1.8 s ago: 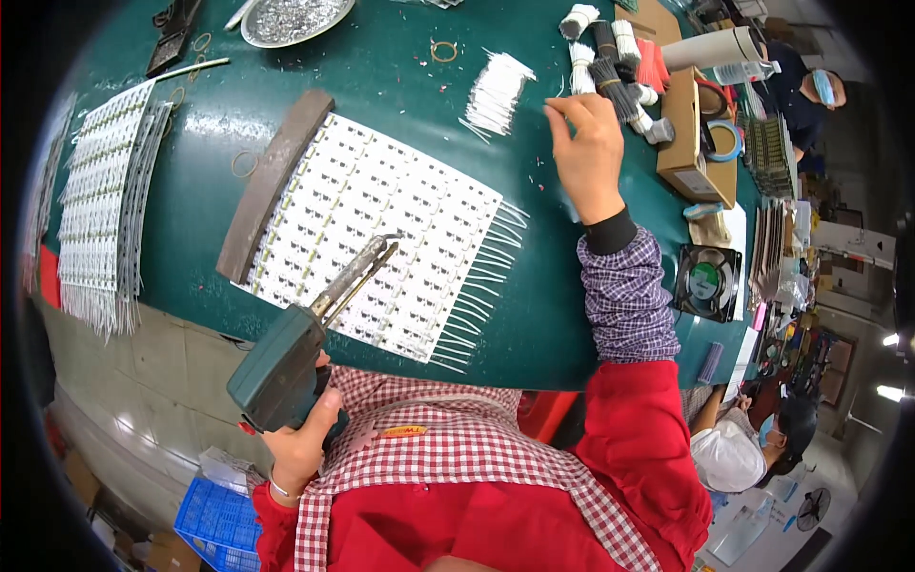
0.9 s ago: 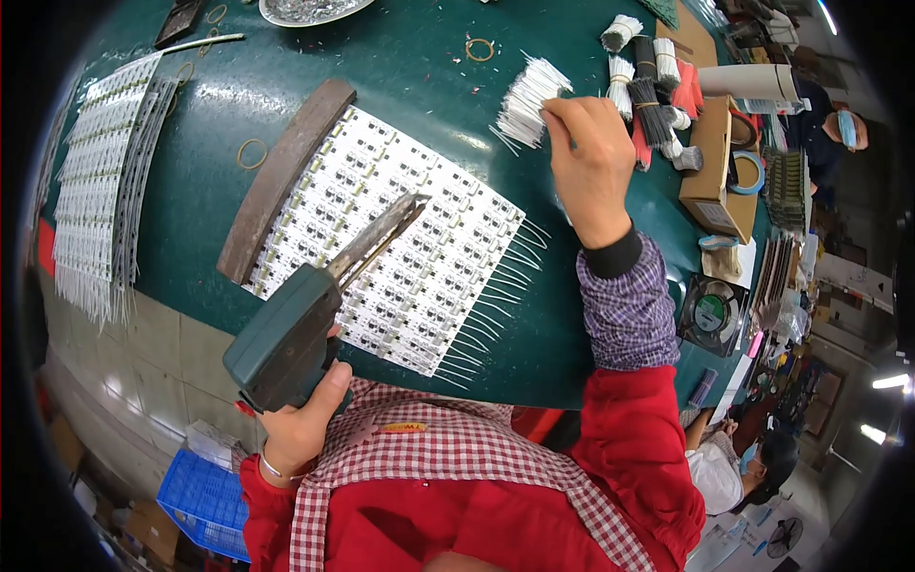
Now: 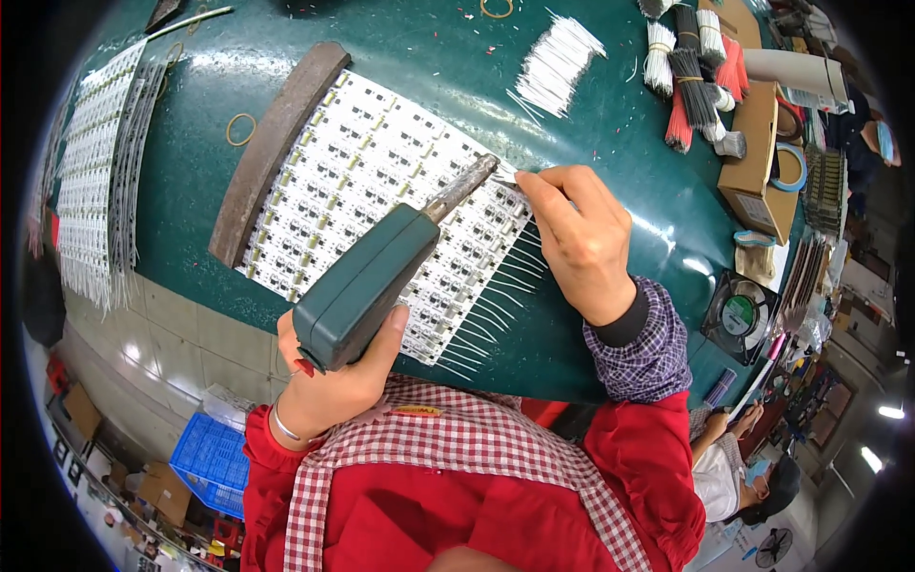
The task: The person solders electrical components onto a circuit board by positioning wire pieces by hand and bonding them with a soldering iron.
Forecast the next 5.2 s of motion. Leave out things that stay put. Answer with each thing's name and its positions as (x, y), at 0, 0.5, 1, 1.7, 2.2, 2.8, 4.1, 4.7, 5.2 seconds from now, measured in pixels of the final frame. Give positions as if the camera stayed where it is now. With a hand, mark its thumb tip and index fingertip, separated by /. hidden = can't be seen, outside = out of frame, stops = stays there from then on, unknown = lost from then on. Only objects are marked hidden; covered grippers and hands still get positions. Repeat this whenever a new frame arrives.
dark green soldering gun: (387, 260) (383, 265) (377, 268) (383, 272) (365, 280) (374, 285) (362, 284) (365, 289) (373, 288)
small bunch of short white wires: (509, 179) (506, 179) (502, 181) (499, 186) (501, 189) (493, 193) (490, 189) (485, 193) (483, 193)
left hand: (403, 320)/(394, 301) (396, 320)/(388, 297) (393, 324)/(385, 304) (388, 326)/(380, 301) (384, 334)/(381, 313) (380, 338)/(374, 309) (376, 340)/(369, 312) (376, 337)/(366, 311) (377, 337)/(373, 314)
right hand: (541, 202)/(526, 177) (538, 204)/(525, 178) (530, 207)/(526, 180) (525, 209)/(517, 183) (525, 214)/(520, 186) (518, 217)/(511, 190) (521, 207)/(503, 187) (516, 213)/(499, 193) (509, 214)/(499, 194)

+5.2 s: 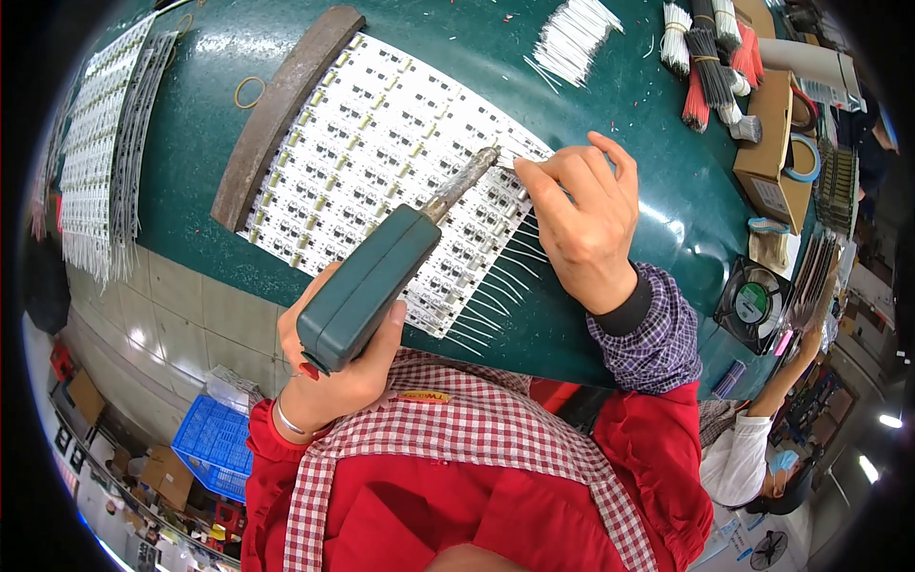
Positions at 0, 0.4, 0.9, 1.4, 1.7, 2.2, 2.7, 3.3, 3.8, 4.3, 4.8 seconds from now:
dark green soldering gun: (392, 260) (373, 266) (379, 271) (386, 267) (373, 273) (371, 277) (383, 275) (364, 283) (370, 284) (377, 280) (357, 286)
small bunch of short white wires: (509, 166) (511, 166) (506, 174) (504, 172) (505, 172) (498, 176) (498, 176) (501, 181) (493, 182) (491, 182) (500, 187)
left hand: (393, 313)/(390, 288) (385, 318)/(374, 288) (385, 319)/(378, 293) (386, 319)/(381, 293) (381, 326)/(376, 298) (380, 329)/(374, 304) (384, 328)/(380, 305) (377, 329)/(368, 308) (377, 331)/(371, 312) stops
right hand: (535, 189)/(525, 167) (536, 188)/(527, 166) (535, 193)/(522, 173) (531, 196)/(524, 174) (533, 195)/(523, 175) (526, 197)/(516, 178) (523, 198)/(513, 179) (529, 203)/(514, 181) (519, 204)/(507, 186) (519, 204)/(507, 186) (528, 209)/(517, 191)

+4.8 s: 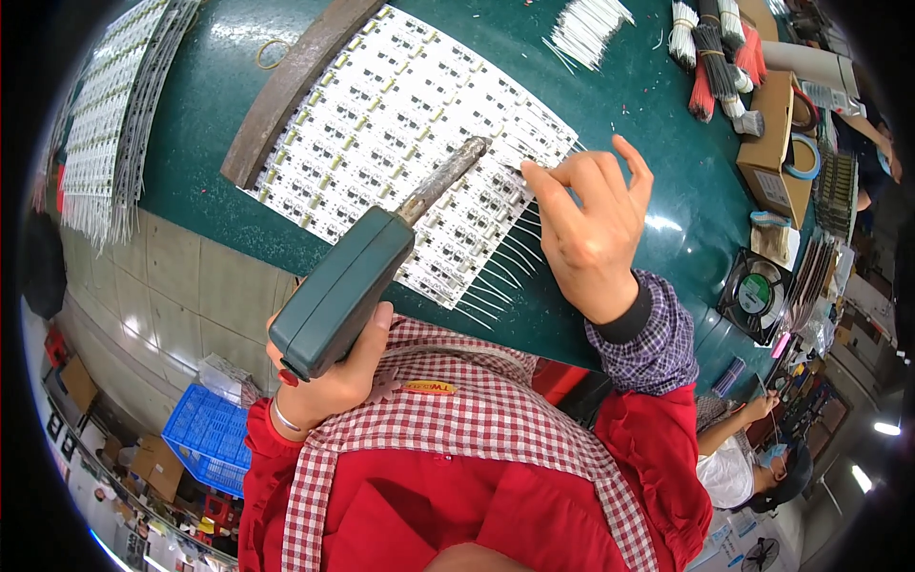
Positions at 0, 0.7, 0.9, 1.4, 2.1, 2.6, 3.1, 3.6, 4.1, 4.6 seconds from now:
dark green soldering gun: (366, 265) (379, 254) (384, 250) (393, 247) (370, 245) (381, 249) (382, 248) (372, 257) (382, 259) (365, 262)
left hand: (383, 319)/(379, 296) (386, 307)/(380, 287) (389, 306)/(386, 285) (389, 300)/(385, 280) (382, 307)/(390, 287) (391, 302)/(384, 280) (390, 304)/(385, 287) (381, 308)/(374, 284) stops

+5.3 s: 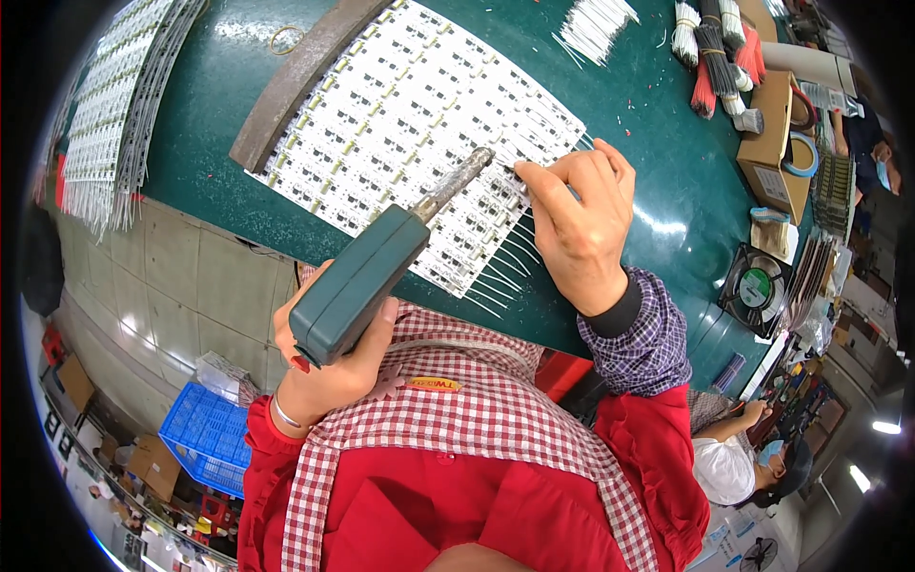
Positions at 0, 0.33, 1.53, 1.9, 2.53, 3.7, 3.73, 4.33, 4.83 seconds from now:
dark green soldering gun: (382, 259) (387, 257) (380, 260) (383, 257) (369, 264) (364, 268) (364, 268) (376, 269) (365, 273)
small bunch of short white wires: (509, 167) (509, 166) (504, 171) (505, 171) (516, 176) (517, 187) (516, 188) (491, 179) (492, 178)
left hand: (391, 312)/(384, 292) (390, 308)/(385, 292) (386, 309)/(382, 289) (384, 307)/(380, 287) (381, 319)/(384, 302) stops
right hand: (537, 184)/(522, 169) (534, 181)/(523, 168) (530, 191)/(519, 176) (528, 191)/(520, 175) (534, 194)/(526, 176) (532, 208)/(523, 191) (530, 209)/(521, 191) (516, 196)/(503, 181) (519, 196)/(504, 180)

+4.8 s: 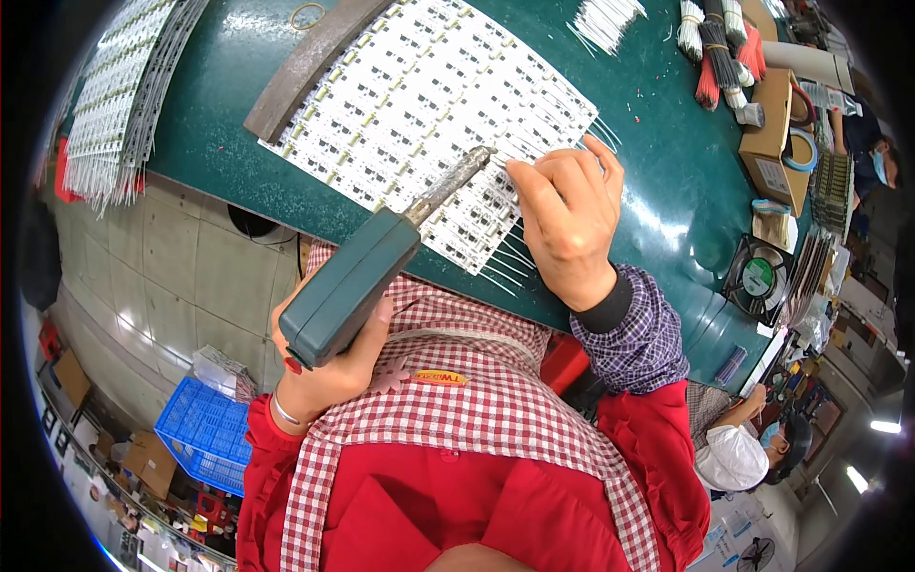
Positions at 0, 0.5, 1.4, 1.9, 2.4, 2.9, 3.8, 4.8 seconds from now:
dark green soldering gun: (372, 260) (376, 264) (370, 272) (377, 273) (340, 259) (349, 244) (356, 258) (396, 272)
small bunch of short white wires: hidden hidden hidden hidden hidden (601, 49) (518, 177) (511, 192)
left hand: (384, 311)/(378, 287) (382, 313)/(375, 288) (378, 320)/(371, 294) (380, 319)/(376, 298) (363, 316)/(363, 288) (368, 292)/(361, 269) (382, 303)/(369, 275) (400, 316)/(394, 293)
right hand: (527, 184)/(515, 166) (523, 189)/(513, 174) (519, 192)/(509, 177) (516, 192)/(504, 180) (520, 180)/(520, 171) (592, 60)/(603, 54) (540, 191)/(536, 175) (536, 208)/(526, 191)

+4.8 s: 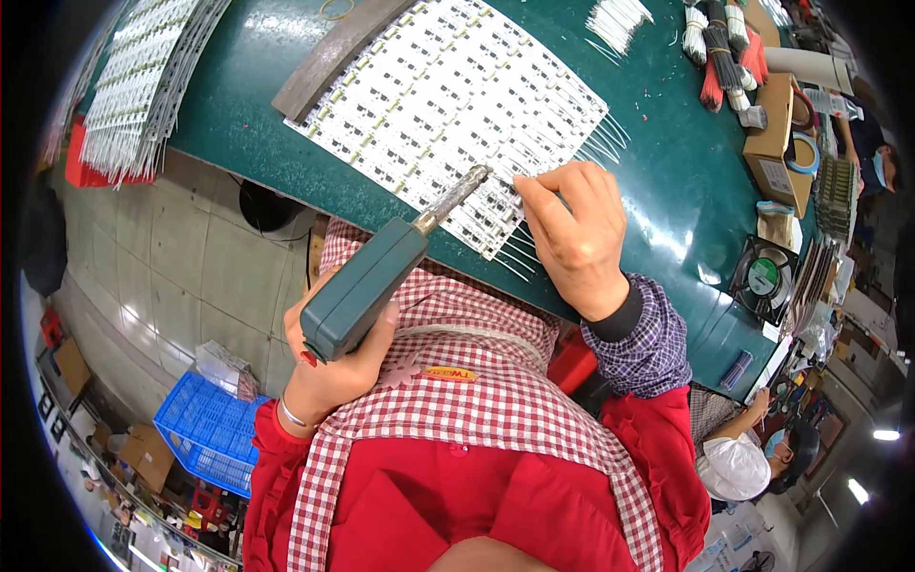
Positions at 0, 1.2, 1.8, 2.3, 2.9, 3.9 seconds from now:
dark green soldering gun: (385, 266) (370, 267) (366, 269) (384, 270) (368, 270) (369, 269)

